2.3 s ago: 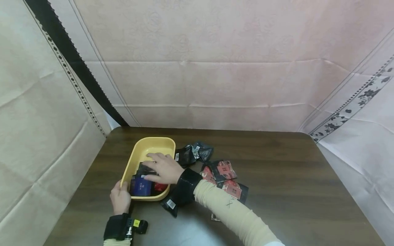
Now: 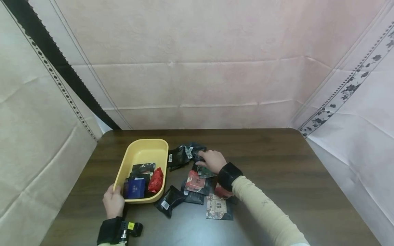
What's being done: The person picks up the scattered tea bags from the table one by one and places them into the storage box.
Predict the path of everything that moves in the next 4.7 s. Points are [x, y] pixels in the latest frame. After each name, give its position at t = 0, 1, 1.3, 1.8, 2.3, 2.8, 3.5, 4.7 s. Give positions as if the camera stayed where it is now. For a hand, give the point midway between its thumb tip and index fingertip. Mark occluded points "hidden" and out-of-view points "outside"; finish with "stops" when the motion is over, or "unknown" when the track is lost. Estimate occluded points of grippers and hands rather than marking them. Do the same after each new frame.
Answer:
black tea packet with pink-red label: [201, 158] [135, 168] [134, 162] stops
black tea packet with green label: [206, 173] [206, 173] [206, 173] [206, 173] [204, 168] [202, 165] [197, 155] [164, 157]
right hand: [197, 162] [128, 170] [131, 167] [158, 156] [193, 162] [199, 164] [196, 157] [162, 158]

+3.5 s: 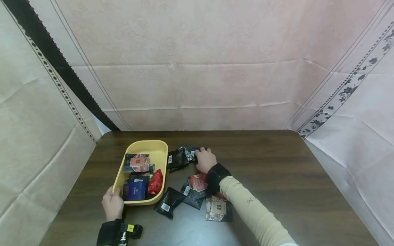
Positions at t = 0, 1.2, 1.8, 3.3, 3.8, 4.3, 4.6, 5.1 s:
black tea packet with green label: [197, 156] [164, 158] [134, 166] [138, 170] stops
black tea packet with barcode: [197, 152] [197, 152] [197, 152] [197, 152] [193, 154] [199, 153] [196, 148] [170, 149]
right hand: [195, 159] [161, 159] [130, 168] [193, 150] [193, 154] [200, 151] [197, 148] [172, 149]

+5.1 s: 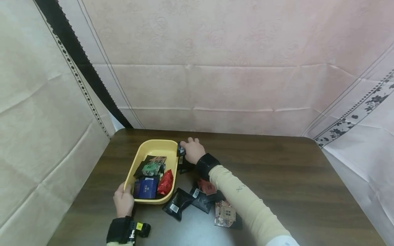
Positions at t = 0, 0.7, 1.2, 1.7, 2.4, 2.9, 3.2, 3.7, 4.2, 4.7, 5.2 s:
black tea packet with barcode: [182, 150] [149, 157] [151, 167] stops
glossy black tea pouch: [184, 164] [184, 164] [184, 164] [184, 163] [184, 161] [187, 161] [186, 157] [158, 152] [157, 157] stops
right hand: [183, 150] [150, 160] [144, 161] [176, 150] [183, 162] [189, 152] [187, 149] [159, 153] [149, 157] [172, 150] [181, 161]

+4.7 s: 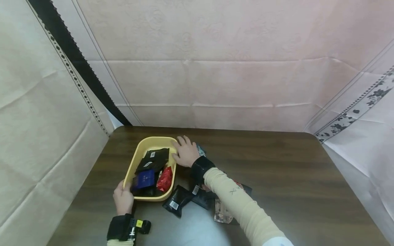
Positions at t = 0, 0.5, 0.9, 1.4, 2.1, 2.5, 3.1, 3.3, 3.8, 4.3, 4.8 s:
black tea packet with barcode: [201, 151] [191, 149] [189, 153] [193, 150] [173, 146] [156, 147] [154, 159] stops
right hand: [171, 147] [180, 159] [183, 158] [192, 151] [172, 144] [155, 147] [158, 145] [172, 143] [186, 163] [194, 161] [202, 156]

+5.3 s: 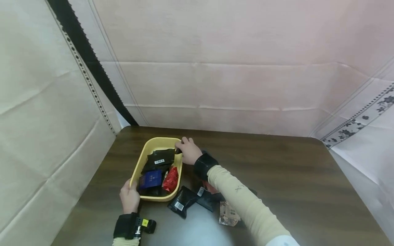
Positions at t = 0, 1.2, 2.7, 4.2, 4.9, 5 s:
black tea packet with teal print: [179, 148] [167, 153] [167, 153] hidden hidden hidden
small black tea packet with barcode: [196, 162] [196, 162] [185, 146] [168, 152] stops
black tea packet with red label: [211, 189] [211, 189] [211, 189] [211, 187] [205, 181] [199, 176]
right hand: [178, 153] [192, 151] [186, 148] [204, 190] [201, 180] [196, 176]

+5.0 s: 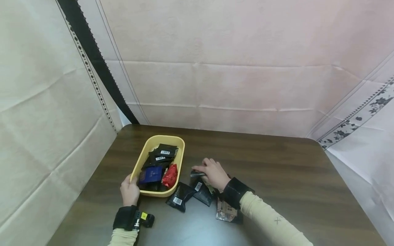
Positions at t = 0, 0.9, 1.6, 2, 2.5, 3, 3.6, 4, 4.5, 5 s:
black tea packet with red label: [198, 174] [164, 158] [164, 158] [164, 158] [164, 158] [164, 158] hidden hidden hidden hidden
flat black tea sachet: hidden [229, 181] [224, 184] [222, 185] [215, 171] [181, 161] [161, 161] stops
right hand: [195, 173] [158, 163] [208, 178] [220, 186] [212, 171] [178, 161] [156, 161] [158, 163] [194, 170] [227, 181]

